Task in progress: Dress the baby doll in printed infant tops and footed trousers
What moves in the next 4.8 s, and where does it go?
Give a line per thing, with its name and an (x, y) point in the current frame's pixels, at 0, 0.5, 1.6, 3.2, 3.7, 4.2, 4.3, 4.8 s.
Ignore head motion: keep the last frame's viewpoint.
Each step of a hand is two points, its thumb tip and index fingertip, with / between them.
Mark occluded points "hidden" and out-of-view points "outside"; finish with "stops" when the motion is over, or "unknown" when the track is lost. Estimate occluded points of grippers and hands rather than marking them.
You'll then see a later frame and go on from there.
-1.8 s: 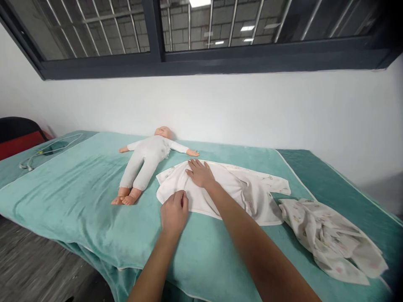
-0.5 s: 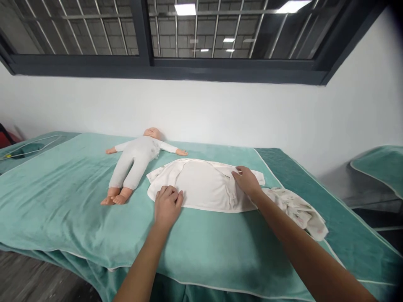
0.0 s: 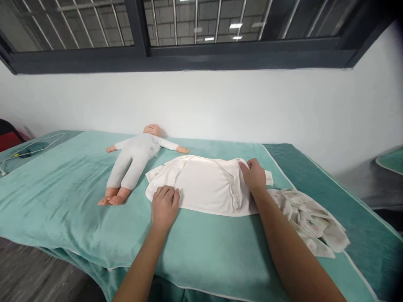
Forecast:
baby doll: (139, 152) (139, 152) (139, 152) (211, 179) (210, 181) (213, 184) (213, 183) (208, 184)
printed infant top: (207, 185) (205, 186) (192, 180) (192, 180) (185, 194) (188, 190) (187, 189) (185, 187)
left hand: (176, 190)/(177, 197) (176, 190)/(177, 197) (131, 172)/(135, 170) (196, 182)/(200, 184) (184, 172)/(186, 171) (169, 167)/(170, 167) (166, 166)/(167, 166) (168, 163)/(169, 165)
right hand: (242, 163)/(245, 165) (221, 175)/(224, 167) (182, 178)/(186, 165) (211, 150)/(213, 142) (177, 165)/(178, 162) (179, 165)/(184, 162) stops

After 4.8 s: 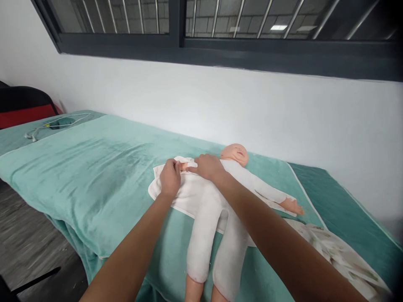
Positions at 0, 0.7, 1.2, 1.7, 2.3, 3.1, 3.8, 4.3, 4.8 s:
baby doll: (220, 198) (228, 194) (226, 196) (226, 196) (226, 196) (226, 196) (226, 196) (226, 196) (224, 199)
printed infant top: (192, 193) (194, 195) (194, 196) (211, 190) (209, 175) (206, 185) (204, 184) (204, 185) (240, 208)
left hand: (179, 163)/(179, 165) (190, 168)/(189, 168) (206, 158)/(204, 162) (225, 166)/(224, 171) (210, 197)/(204, 187) (171, 184)/(168, 172) (149, 172)/(156, 158) (186, 199)/(186, 205) (251, 177)/(256, 167)
right hand: (187, 167)/(196, 168) (255, 178)/(254, 181) (245, 178)/(244, 175) (235, 181)/(233, 172) (236, 182)/(233, 172) (239, 179)/(237, 175) (258, 182)/(258, 178) (279, 184)/(280, 184) (275, 184)/(279, 181)

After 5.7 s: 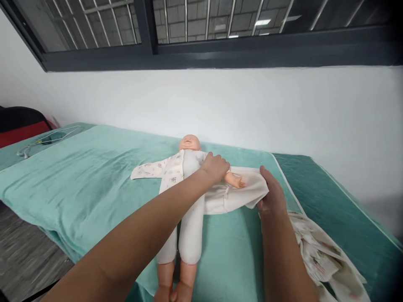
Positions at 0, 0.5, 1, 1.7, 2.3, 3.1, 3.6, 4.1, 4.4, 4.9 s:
baby doll: (194, 200) (195, 196) (187, 191) (187, 191) (187, 191) (187, 191) (189, 189) (193, 175) stops
printed infant top: (217, 194) (213, 189) (197, 181) (190, 178) (189, 180) (189, 180) (192, 179) (196, 167) stops
left hand: (220, 171)/(223, 169) (215, 165)/(216, 158) (202, 155)/(207, 147) (164, 172)/(169, 173) (157, 208)/(159, 207) (148, 207)/(149, 202) (171, 174)/(177, 174) (179, 166)/(183, 162) (178, 167)/(183, 162) (176, 168)/(181, 162)

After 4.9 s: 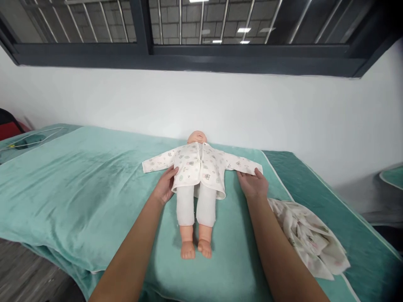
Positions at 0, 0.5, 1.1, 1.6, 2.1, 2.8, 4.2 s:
printed infant top: (200, 165) (200, 166) (196, 165) (197, 167) (197, 168) (196, 170) (133, 196)
printed infant trousers: (309, 235) (309, 235) (309, 235) (309, 235) (309, 235) (309, 235) (194, 209)
left hand: (180, 168)/(183, 162) (177, 174)/(175, 166) (179, 182)/(181, 176) (159, 172)/(161, 185) (164, 177)/(153, 171) (168, 189)/(164, 177) (170, 204)/(173, 184)
right hand: (256, 168)/(252, 161) (232, 191)/(245, 174) (221, 176)/(218, 180) (230, 178)/(234, 175) (223, 193)/(234, 179) (231, 199)/(238, 189) (175, 175)/(194, 192)

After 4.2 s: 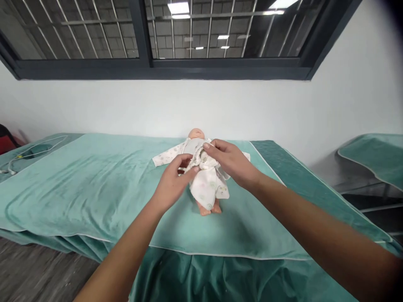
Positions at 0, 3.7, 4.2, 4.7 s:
printed infant trousers: (208, 178) (208, 180) (210, 193) (213, 212)
right hand: (203, 145)/(212, 157) (221, 149)/(203, 154) (221, 179)/(207, 177) (216, 206)/(212, 204)

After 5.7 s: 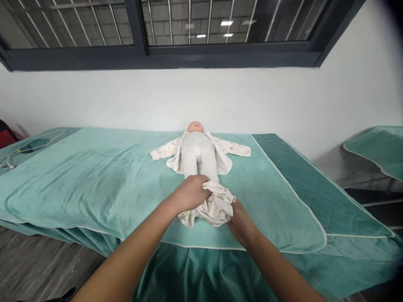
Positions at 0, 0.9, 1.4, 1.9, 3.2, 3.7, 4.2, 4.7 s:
printed infant trousers: (211, 205) (207, 196) (206, 180) (206, 181) stops
left hand: (209, 189)/(212, 192) (210, 190)/(212, 179) (201, 165)/(207, 161) (207, 164)/(208, 162) (204, 160)/(199, 166) (201, 155)/(198, 166) (201, 158)/(195, 168) (201, 147)/(195, 157)
right hand: (216, 194)/(207, 185) (221, 183)/(218, 178) (221, 172)/(220, 172) (221, 168)/(222, 169) (204, 158)/(204, 160) (203, 161)/(203, 165) (204, 164)/(209, 163) (204, 163)/(202, 162)

